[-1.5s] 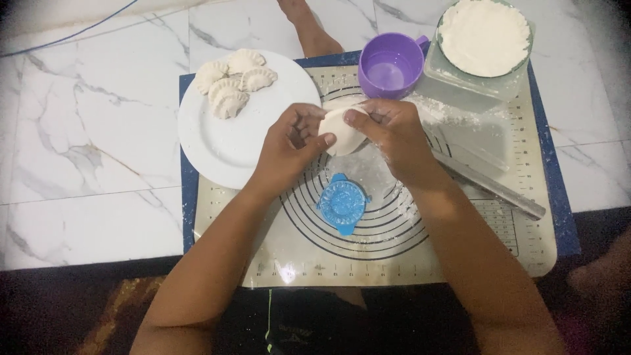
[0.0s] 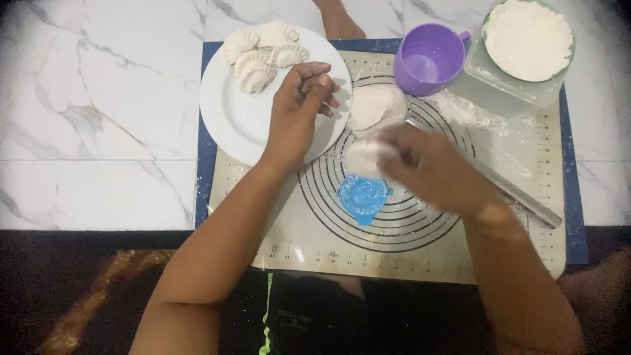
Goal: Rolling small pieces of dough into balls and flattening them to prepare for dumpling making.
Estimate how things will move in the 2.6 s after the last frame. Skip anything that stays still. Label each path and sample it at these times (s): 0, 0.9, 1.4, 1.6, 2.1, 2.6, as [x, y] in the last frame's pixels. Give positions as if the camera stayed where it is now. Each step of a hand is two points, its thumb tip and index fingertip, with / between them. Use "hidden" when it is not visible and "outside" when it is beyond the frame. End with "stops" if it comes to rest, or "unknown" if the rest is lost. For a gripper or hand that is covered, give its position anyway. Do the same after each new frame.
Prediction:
flattened white dough disc: [371, 158] [361, 191] [402, 132] [373, 125] [386, 124] [376, 132]
blue plastic dumpling mold: [363, 197] [358, 200] [391, 136] [365, 125] [371, 127] [363, 135]
left hand: [325, 83]/[330, 69] [328, 87]/[334, 75] [358, 122]/[369, 95] [365, 141]/[367, 111] [337, 135]/[356, 117] [361, 152]/[372, 125]
right hand: [380, 161]/[368, 143] [355, 226]/[355, 167] [381, 163]/[405, 100] [359, 173]/[384, 92] [394, 126]/[395, 103] [363, 142]/[375, 119]

